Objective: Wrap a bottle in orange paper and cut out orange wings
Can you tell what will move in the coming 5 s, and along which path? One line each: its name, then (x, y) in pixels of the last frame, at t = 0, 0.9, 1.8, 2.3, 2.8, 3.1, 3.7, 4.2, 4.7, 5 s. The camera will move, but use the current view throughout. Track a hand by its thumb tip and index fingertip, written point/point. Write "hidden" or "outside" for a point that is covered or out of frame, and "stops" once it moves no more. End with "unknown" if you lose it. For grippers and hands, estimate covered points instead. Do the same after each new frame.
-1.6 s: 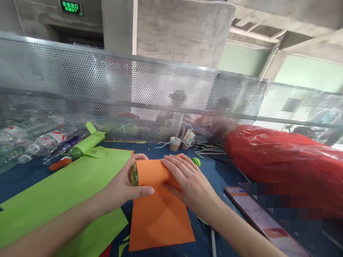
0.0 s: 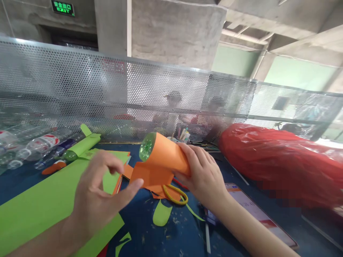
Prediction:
orange paper sheet: (162, 163) (147, 171) (146, 164) (148, 168) (148, 170) (145, 174) (145, 169) (147, 176) (146, 177) (144, 178)
green plastic bottle: (165, 155) (145, 176) (143, 174) (144, 177) (142, 178) (139, 180) (141, 176) (141, 179) stops
left hand: (137, 180)/(130, 171) (149, 178)/(143, 157) (146, 178)/(147, 155) (146, 178)/(146, 157) (144, 174)/(143, 154) (144, 171)/(142, 154) (145, 177)/(146, 156) (148, 196)/(152, 172) (142, 201)/(151, 180) (143, 202)/(152, 181)
right hand: (173, 165)/(175, 145) (153, 189)/(157, 164) (151, 193)/(155, 161) (161, 182)/(152, 165) (160, 186)/(149, 169) (150, 196)/(148, 172) (152, 196)/(154, 169) (147, 206)/(151, 168) (148, 204)/(152, 169) (149, 203)/(148, 172)

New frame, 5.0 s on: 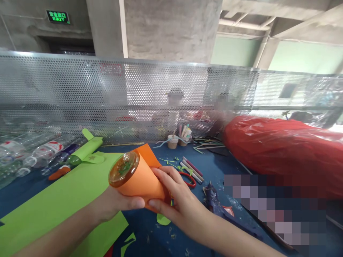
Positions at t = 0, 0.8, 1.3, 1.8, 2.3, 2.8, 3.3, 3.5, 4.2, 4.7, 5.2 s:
orange paper sheet: (144, 178) (136, 177) (135, 175) (143, 169) (155, 167) (154, 171) (152, 175) (152, 177) (151, 186) (150, 187) (149, 189)
green plastic bottle: (139, 181) (136, 180) (136, 178) (143, 170) (157, 168) (156, 172) (154, 176) (154, 177) (153, 187) (152, 188) (151, 189)
left hand: (143, 202)/(153, 181) (130, 162)/(135, 163) (124, 157)/(128, 147) (127, 163)/(125, 141) (139, 179)/(145, 157) (141, 170)/(140, 157) (138, 166)/(137, 161) (140, 169)/(137, 163) (136, 179)/(137, 172) (138, 179)/(137, 173) (135, 177)/(135, 176)
right hand: (150, 204)/(148, 172) (142, 213)/(150, 173) (147, 209)/(147, 170) (156, 199)/(152, 163) (176, 175)/(163, 159) (172, 181)/(162, 160) (165, 195)/(164, 159) (165, 181)/(166, 157) (164, 181)/(165, 166) (164, 179)/(164, 173) (164, 180)/(161, 176)

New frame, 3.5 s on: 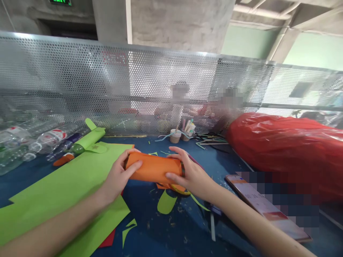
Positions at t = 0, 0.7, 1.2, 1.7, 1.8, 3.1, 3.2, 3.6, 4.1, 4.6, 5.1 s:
orange paper sheet: (154, 168) (153, 178) (152, 179) (151, 180) (151, 180) (151, 180) (151, 180) (151, 182) (151, 184) (152, 182) (152, 177)
green plastic bottle: (156, 169) (155, 178) (154, 179) (153, 180) (153, 180) (155, 181) (155, 181) (155, 184) (154, 185) (155, 183) (155, 178)
left hand: (143, 160)/(140, 154) (139, 169)/(139, 163) (140, 170)/(139, 165) (137, 167)/(137, 167) (138, 168)/(139, 166) (137, 167)/(144, 169) (137, 167)/(144, 168) (136, 174)/(145, 171) (136, 182)/(141, 178) (135, 196)/(141, 178) (137, 183)/(141, 170)
right hand: (167, 173)/(169, 150) (166, 174)/(168, 159) (166, 171)/(166, 166) (166, 172)/(163, 168) (166, 172)/(164, 168) (170, 170)/(164, 168) (171, 169)/(165, 169) (173, 173)/(167, 173) (173, 178)/(169, 184) (168, 191)/(166, 182) (170, 189)/(165, 175)

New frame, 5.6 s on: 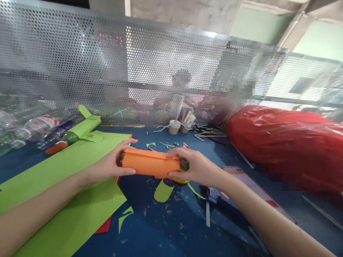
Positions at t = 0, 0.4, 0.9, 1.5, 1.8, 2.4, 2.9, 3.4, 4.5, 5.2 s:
orange paper sheet: (151, 163) (154, 161) (148, 151) (152, 155) (151, 155) (153, 156) (155, 159) (153, 156) (158, 160) (159, 160)
green plastic bottle: (155, 163) (156, 161) (150, 151) (152, 155) (151, 155) (155, 156) (157, 159) (155, 156) (159, 161) (158, 161)
dark blue hot glue gun: (220, 199) (220, 199) (220, 199) (220, 199) (212, 194) hidden (209, 155) hidden hidden hidden
left hand: (133, 169)/(138, 143) (139, 172)/(141, 149) (136, 158)/(135, 144) (140, 167)/(140, 149) (139, 167)/(139, 148) (140, 169)/(139, 149) (141, 173)/(141, 152) (141, 170)/(141, 150) (146, 178)/(141, 148) (146, 177)/(144, 154)
right hand: (172, 174)/(168, 159) (177, 168)/(170, 152) (182, 151)/(179, 131) (225, 203)/(216, 189) (229, 205)/(215, 192) (207, 169)/(210, 164) (193, 160)/(196, 158) (195, 165)/(196, 159) (156, 189)/(157, 182) (156, 191)/(153, 188)

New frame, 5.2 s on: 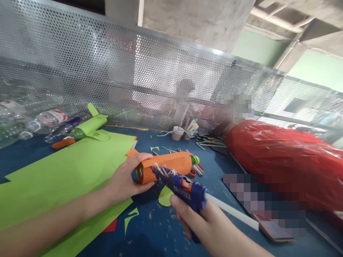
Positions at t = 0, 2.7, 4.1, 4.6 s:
orange paper sheet: (166, 164) (162, 163) (164, 172) (157, 175)
green plastic bottle: (166, 166) (162, 165) (166, 173) (159, 176)
dark blue hot glue gun: (185, 188) (216, 176) (205, 235) (205, 235)
left hand: (153, 180)/(152, 157) (151, 176)/(148, 153) (152, 183)/(152, 159) (143, 185)/(146, 162)
right hand: (170, 194)/(162, 191) (202, 176)/(210, 195) (187, 174)/(187, 161) (177, 176)/(177, 164)

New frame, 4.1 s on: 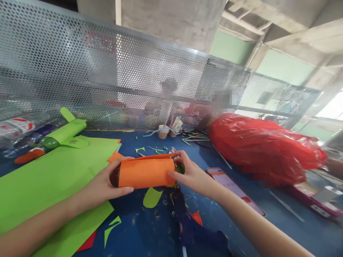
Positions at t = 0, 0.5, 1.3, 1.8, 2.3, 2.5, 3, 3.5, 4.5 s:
orange paper sheet: (147, 173) (140, 177) (137, 183) (136, 180) stops
green plastic bottle: (149, 173) (142, 177) (140, 181) (140, 179) (139, 179) (140, 179) (139, 179) (139, 178) (143, 180)
left hand: (134, 186)/(134, 160) (124, 189)/(128, 164) (120, 183)/(123, 169) (119, 176)/(123, 162) unknown
right hand: (170, 171)/(170, 158) (160, 174)/(161, 162) (157, 183)/(157, 163) (155, 180)/(155, 162) (155, 179)/(155, 167) (155, 179)/(153, 165) (156, 179)/(153, 162) (157, 179)/(156, 158) (146, 165)/(145, 168)

